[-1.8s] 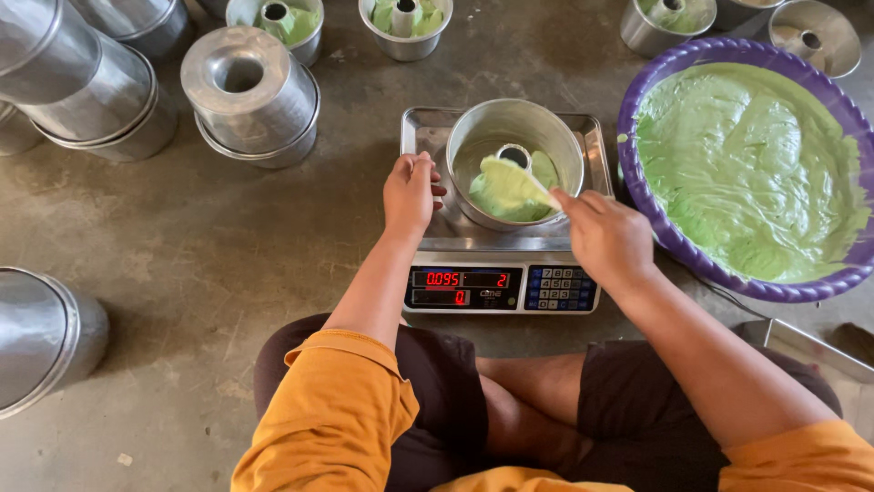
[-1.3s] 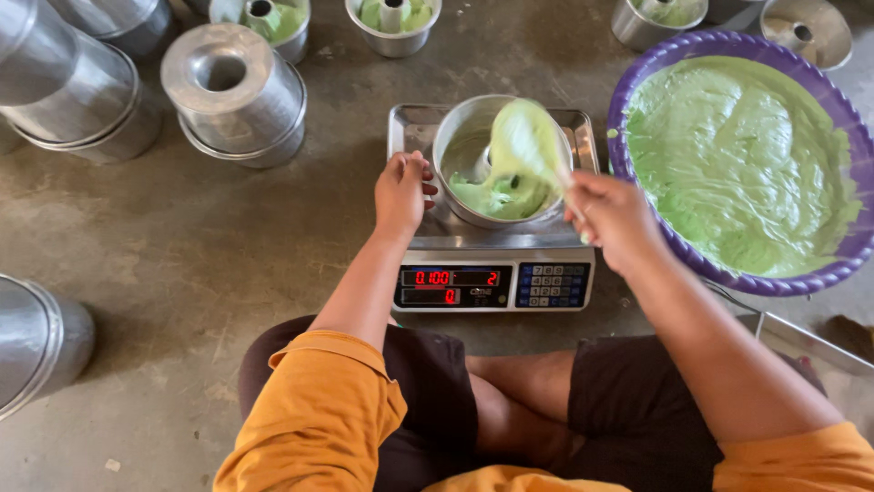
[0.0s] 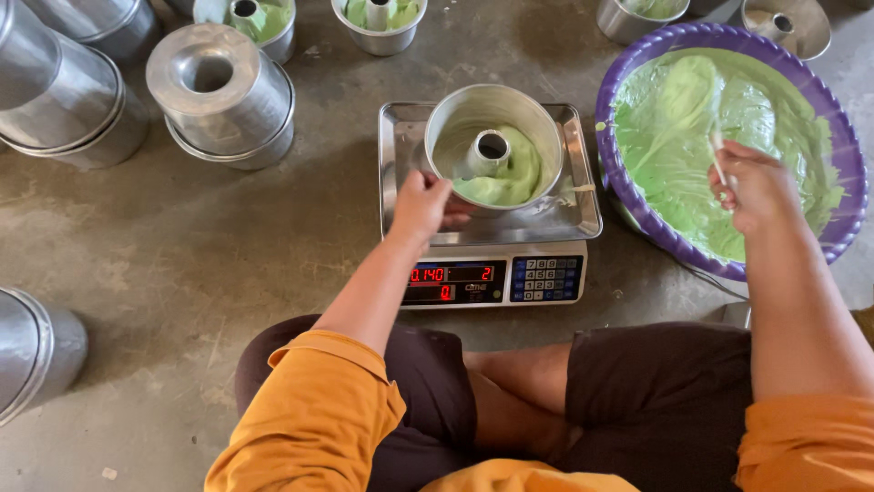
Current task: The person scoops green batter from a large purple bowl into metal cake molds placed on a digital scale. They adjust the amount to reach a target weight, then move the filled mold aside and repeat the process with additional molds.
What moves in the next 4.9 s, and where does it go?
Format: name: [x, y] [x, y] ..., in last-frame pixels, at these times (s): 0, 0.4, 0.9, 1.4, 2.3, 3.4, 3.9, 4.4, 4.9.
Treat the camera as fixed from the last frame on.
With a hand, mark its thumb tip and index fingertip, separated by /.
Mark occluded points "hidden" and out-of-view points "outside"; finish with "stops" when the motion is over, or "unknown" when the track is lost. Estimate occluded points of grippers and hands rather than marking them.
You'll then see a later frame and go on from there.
white plastic spoon: [696, 104] [580, 104] [497, 164] [533, 128] [784, 236] [701, 230] [689, 165] [530, 139] [613, 91]
left hand: [450, 175]/[446, 180] [407, 149]/[418, 174] [415, 150]/[421, 165] [412, 150]/[422, 162] [393, 143]/[402, 145] [422, 154]/[421, 152] [473, 197]/[469, 202] [374, 150]/[387, 161] [373, 145]/[388, 154]
right hand: [715, 147]/[707, 136] [622, 153]/[619, 135] [560, 198]/[534, 172] [575, 179]/[564, 163] [813, 268]/[814, 253] [748, 237]/[722, 226] [723, 197]/[710, 192] [582, 193]/[576, 172] [640, 162]/[632, 141]

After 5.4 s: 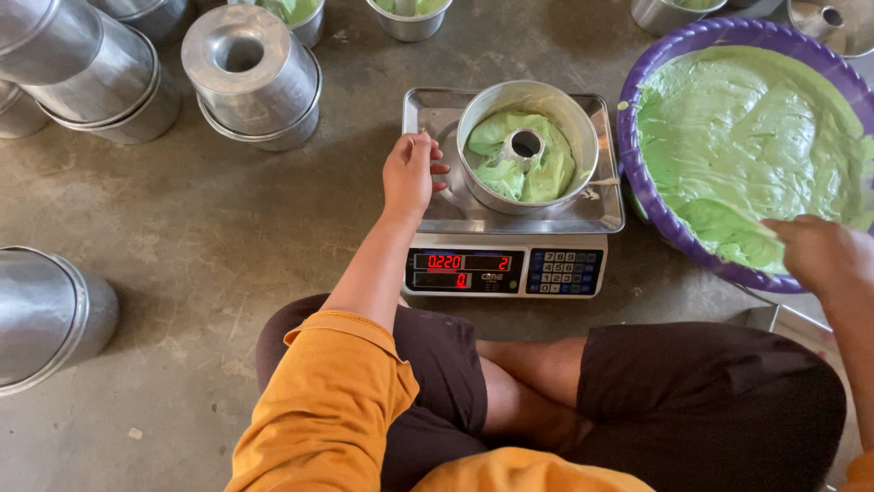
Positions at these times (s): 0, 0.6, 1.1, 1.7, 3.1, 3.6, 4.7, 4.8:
white plastic spoon: [735, 223] [706, 188] [728, 91] [506, 154] [522, 139] hidden [782, 197] [761, 173]
left hand: [425, 138]/[434, 147] [430, 140]/[437, 147] [428, 136]/[438, 142] [424, 132]/[435, 139] [421, 131]/[433, 137] [418, 129]/[430, 136] [465, 154]/[450, 159] [472, 145]/[452, 156]
right hand: [789, 228]/[760, 214] [746, 219]/[746, 203] [763, 160]/[761, 138] [549, 188]/[545, 173] [549, 185]/[550, 171] [822, 210]/[830, 185] [797, 232]/[800, 213] [776, 218]/[782, 201]

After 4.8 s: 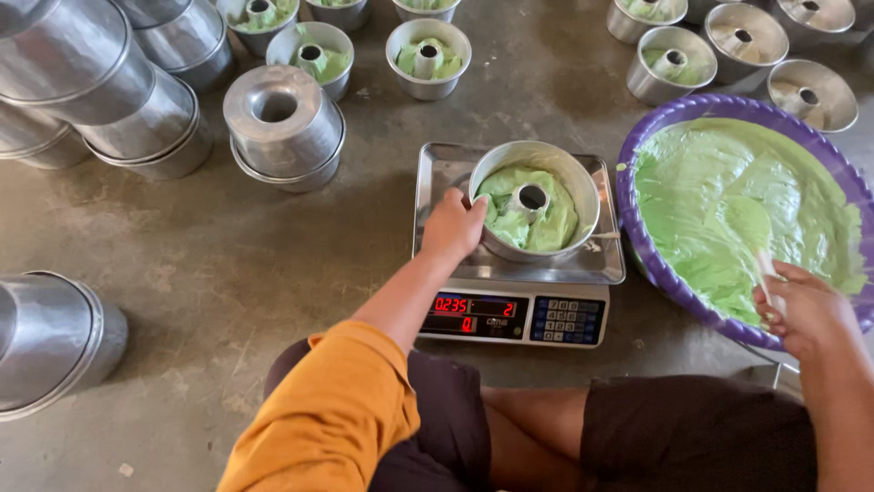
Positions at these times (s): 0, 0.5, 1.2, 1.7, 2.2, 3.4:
white plastic spoon: [752, 235] [756, 225] [751, 219] [769, 207] [792, 212] [778, 225]
metal ring cake mold: [533, 201] [512, 72] outside outside outside hidden
metal ring cake mold: [283, 119] [283, 119] [283, 119] [278, 112] [504, 161] [530, 202]
left hand: [484, 198]/[464, 206] [468, 58]/[455, 61] [579, 22]/outside [335, 146]/[300, 63] [489, 157]/[451, 147] [571, 357]/[596, 329]
right hand: [769, 279]/[773, 262] [769, 279]/[764, 267] [744, 252]/[743, 245] [774, 260]/[776, 245] [793, 272]/[791, 248] [787, 274]/[785, 254]

